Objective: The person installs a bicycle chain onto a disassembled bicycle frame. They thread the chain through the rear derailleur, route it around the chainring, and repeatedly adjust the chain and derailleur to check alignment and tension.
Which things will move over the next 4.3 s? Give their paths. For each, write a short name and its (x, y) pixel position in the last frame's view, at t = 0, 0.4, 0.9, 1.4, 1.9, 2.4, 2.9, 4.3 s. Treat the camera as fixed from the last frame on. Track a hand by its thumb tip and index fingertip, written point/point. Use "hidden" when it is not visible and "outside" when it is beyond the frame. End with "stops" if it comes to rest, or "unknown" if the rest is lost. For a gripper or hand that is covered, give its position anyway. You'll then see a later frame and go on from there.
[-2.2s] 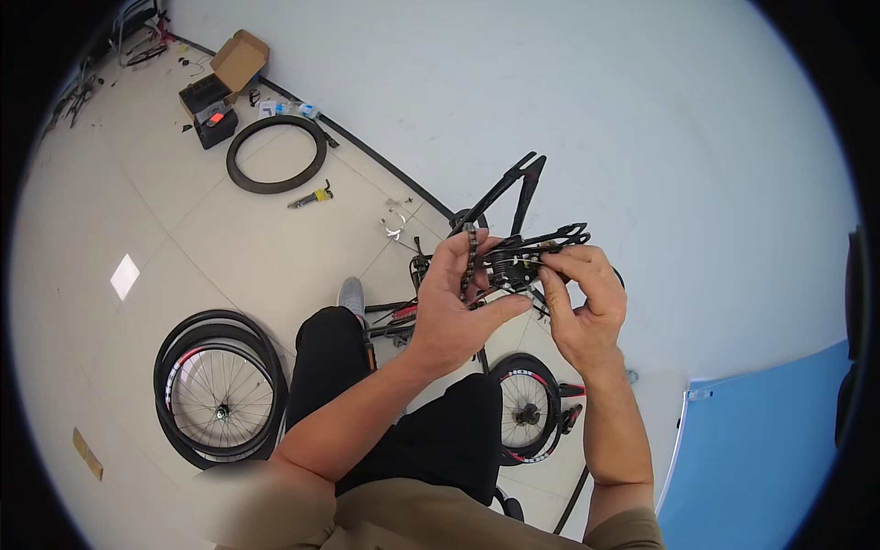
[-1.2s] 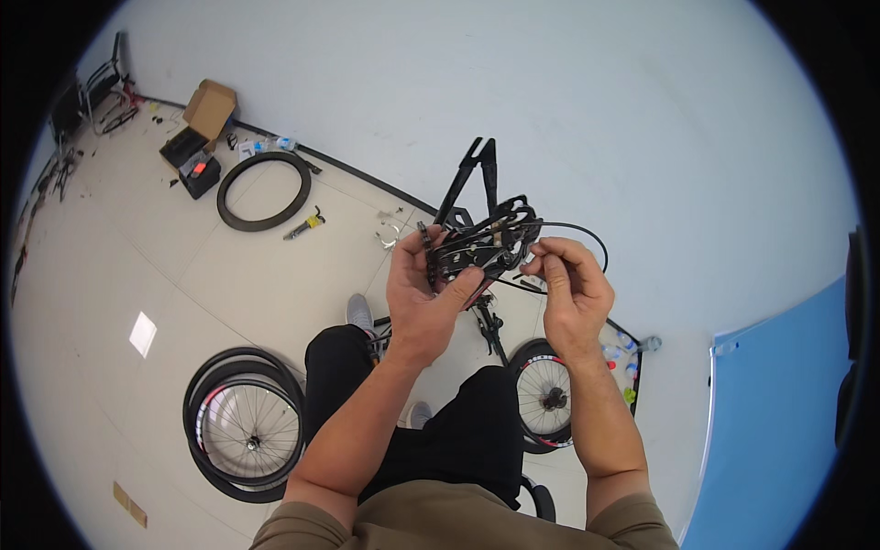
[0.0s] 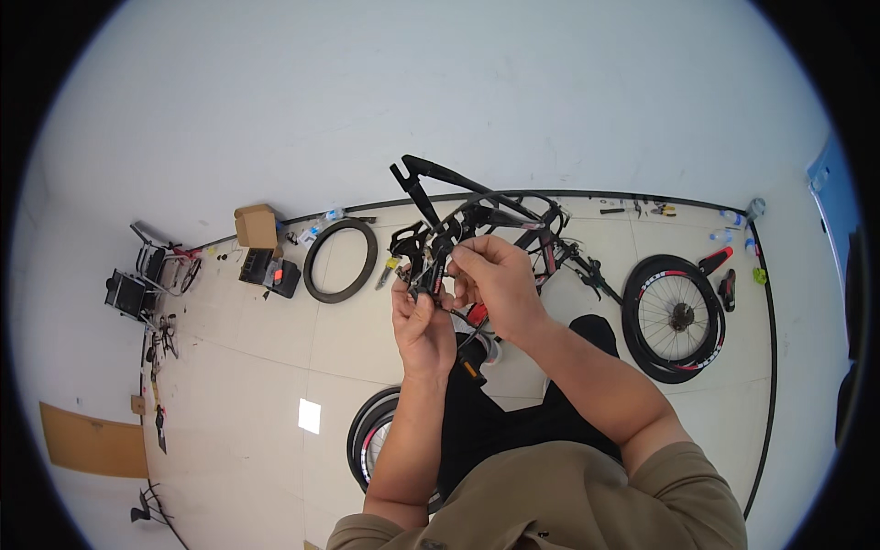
bicycle chain: (403, 274) (403, 275) (403, 277) (402, 279) (404, 277) (404, 275) (402, 276) (378, 274)
black shift cable: (523, 198) (518, 192) (526, 189) (530, 189) (533, 187) (528, 183) (531, 176) (539, 188)
left hand: (424, 294)/(418, 269) (423, 293)/(420, 272) (424, 295)/(415, 271) (423, 297)/(418, 275) (432, 290)/(418, 270) (427, 290)/(414, 274) (425, 290)/(420, 273) (418, 295)/(393, 263)
right hand: (458, 251)/(454, 255) (445, 259)/(446, 260) (450, 257)/(455, 256) (440, 286)/(434, 274) (447, 284)/(448, 272) (436, 417)/(458, 396) (450, 272)/(441, 280) (563, 228)/(567, 196)

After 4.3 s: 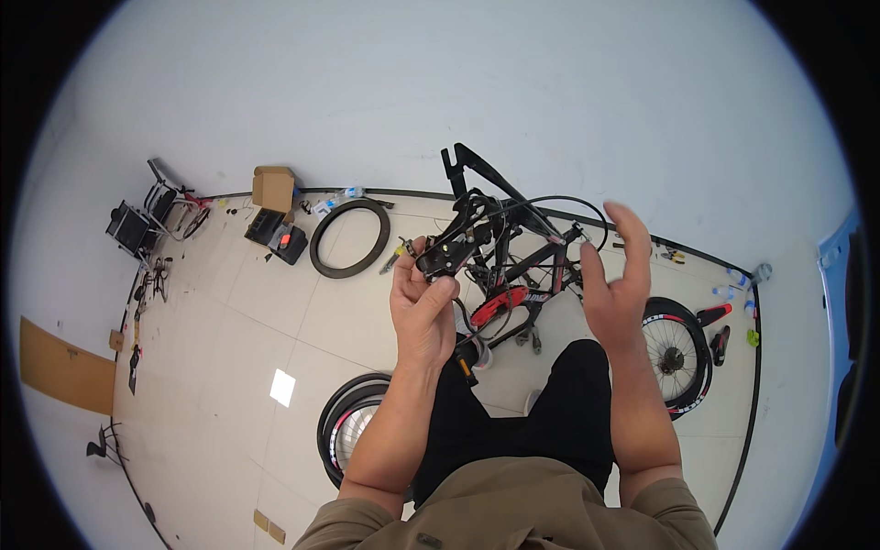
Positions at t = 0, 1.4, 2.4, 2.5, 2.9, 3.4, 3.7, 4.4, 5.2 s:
bicycle chain: (410, 249) (425, 260) (425, 260) (427, 260) (422, 263) (428, 246) (420, 245) (432, 265) (444, 285)
black shift cable: (580, 201) (578, 203) (577, 199) (580, 196) (585, 199) (589, 205) (572, 226) (577, 242) (503, 234)
left hand: (447, 276)/(424, 242) (439, 282)/(436, 258) (438, 283)/(435, 259) (438, 281)/(435, 257) (433, 280)/(435, 259) (412, 279)/(437, 268) (404, 272)/(440, 266) (399, 265)/(440, 256) (412, 272)/(450, 269)
right hand: (595, 242)/(604, 214) (487, 183)/(480, 174) (582, 171)/(578, 165) (574, 170)/(578, 168) (582, 208)/(575, 203) (614, 239)/(611, 213) (580, 223)/(566, 222) (588, 254)/(573, 249) (480, 264)/(465, 208)

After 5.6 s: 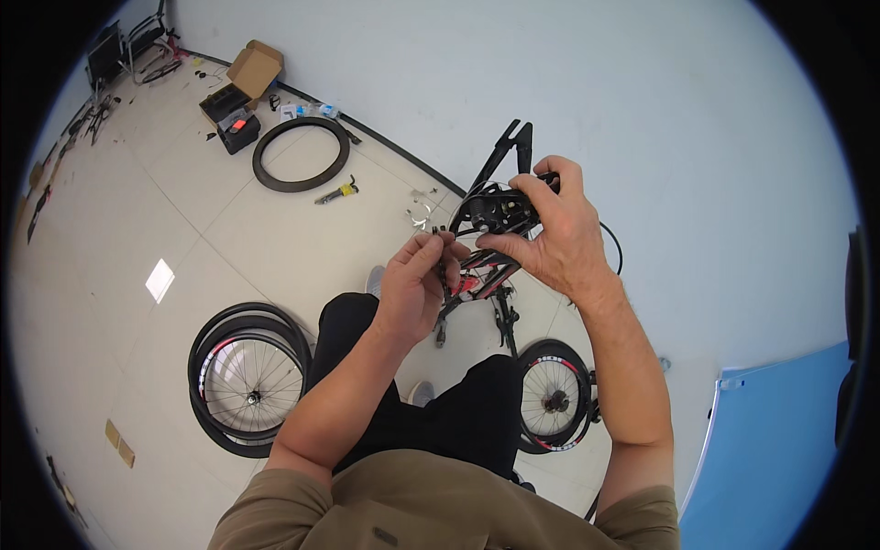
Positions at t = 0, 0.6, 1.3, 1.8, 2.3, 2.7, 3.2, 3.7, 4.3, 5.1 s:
black rear derailleur: (500, 210) (506, 216) (515, 215) (513, 217) (509, 214) (507, 215) (506, 216) (499, 218) (496, 220) (484, 226)
bicycle chain: (443, 257) (457, 226) (487, 259) (484, 263) (485, 261) hidden hidden hidden hidden (491, 288)
black shift cable: (616, 243) (616, 243) (616, 243) (614, 275) (608, 279) (611, 285) (626, 287) (536, 321) (528, 334) (643, 346)
left hand: (432, 238)/(449, 240) (472, 231)/(471, 223) (490, 204)/(508, 213) (481, 212)/(494, 217) (479, 211)/(487, 219) (474, 210)/(484, 222) (469, 210)/(479, 221) (449, 199)/(480, 220) (478, 208)/(483, 219) (453, 206)/(474, 227)
right hand: (487, 243)/(521, 184) (525, 235)/(523, 163) (545, 189)/(536, 180) (577, 214)/(571, 211) (581, 213)/(576, 213) (588, 214)/(583, 214) (674, 269)/(670, 267) (561, 356)/(564, 355) (559, 345)/(559, 338) (613, 307)/(597, 292)

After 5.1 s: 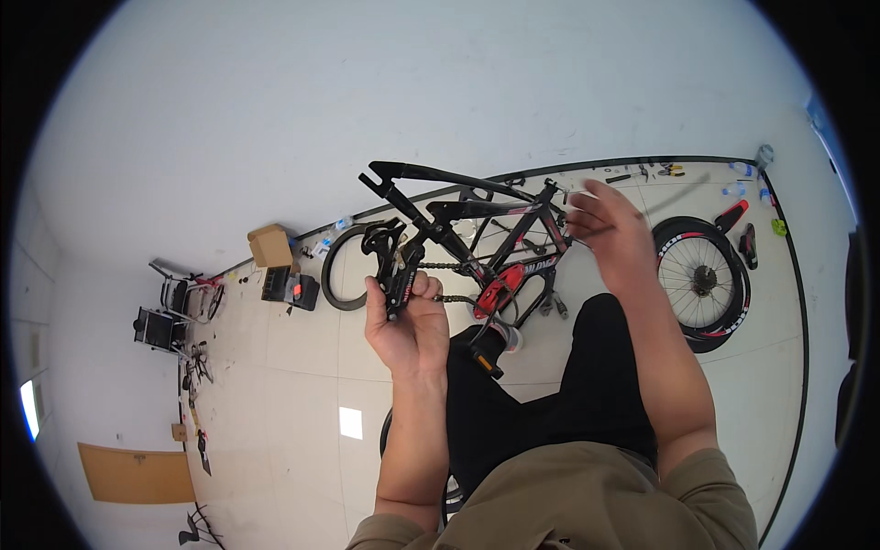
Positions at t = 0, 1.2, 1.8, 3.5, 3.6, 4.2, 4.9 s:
black rear derailleur: (397, 267) (398, 259) (408, 275) (403, 277) (402, 276) (418, 263) (427, 261)
bicycle chain: (451, 298) (439, 314) (454, 304) hidden hidden hidden hidden
black shift cable: (639, 214) (478, 116) (487, 110) (494, 88) stops
left hand: (364, 280)/(387, 278) (418, 254)/(411, 259) (403, 259)/(412, 261) (349, 258)/(365, 244) (352, 258)/(370, 243) (380, 254)/(402, 235) (383, 248)/(411, 236)
right hand: (606, 187)/(585, 185) (460, 166)/(449, 177) (465, 167)/(454, 176) (470, 171)/(458, 183) (470, 170)/(459, 183) (477, 163)/(465, 173) (480, 158)/(469, 169)

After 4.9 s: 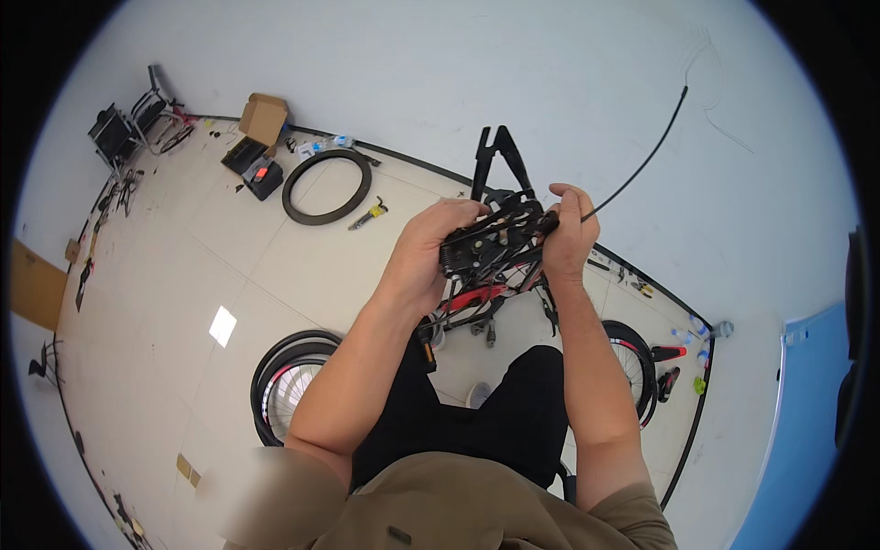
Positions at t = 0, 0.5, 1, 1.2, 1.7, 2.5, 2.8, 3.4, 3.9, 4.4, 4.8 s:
black rear derailleur: (488, 239) (491, 241) (498, 245) (493, 244) (506, 263) (519, 275) (510, 269) (499, 246) (471, 230) (480, 208) (487, 193)
bicycle chain: hidden hidden hidden hidden (467, 284) (459, 294) (456, 285) (437, 245) (456, 292) (478, 286) (463, 276)
black shift cable: (643, 165) (644, 163) (648, 160) (647, 162) (649, 169) (648, 167) (650, 167) (650, 166) (636, 155) (644, 234) (643, 263)
left hand: (462, 200)/(483, 207) (462, 224)/(487, 228) (456, 242)/(488, 249) (456, 252)/(499, 256) (474, 287)/(492, 274) (499, 321)/(487, 283) (489, 301)/(484, 269) (478, 248)/(471, 239) (462, 184)/(457, 177) (499, 211)/(484, 206) (509, 201)/(488, 196)
right hand: (573, 191)/(552, 189) (572, 191)/(552, 188) (576, 193)/(555, 191) (577, 196)/(557, 194) (590, 206)/(572, 206) (599, 210)/(581, 210) (595, 209)/(577, 209) (575, 202)/(554, 202) (558, 191)/(540, 191) (562, 212)/(554, 209) (583, 247)/(572, 235)

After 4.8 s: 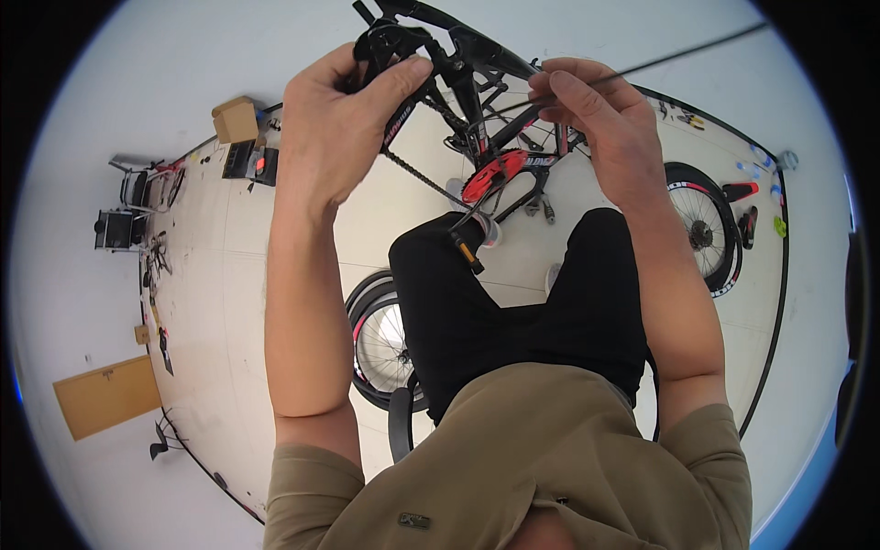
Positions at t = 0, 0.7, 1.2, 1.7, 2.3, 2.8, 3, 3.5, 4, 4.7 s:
black rear derailleur: (393, 71) (368, 56) (366, 58) (359, 67) stops
black shift cable: (646, 65) outside stops
left hand: (422, 65)/(403, 74) (397, 46)/(388, 55) (393, 49)/(387, 53) (388, 51)/(379, 55) (390, 53)/(383, 55) (389, 53)/(381, 57) stops
right hand: (561, 76)/(546, 68) (483, 148)/(486, 131) (505, 135)/(506, 126) (526, 132)/(528, 131) (513, 134)/(516, 136) (506, 141)/(508, 143) (507, 136)/(508, 139) (512, 129)/(514, 134) (512, 127)/(511, 131) (505, 135)/(507, 140)

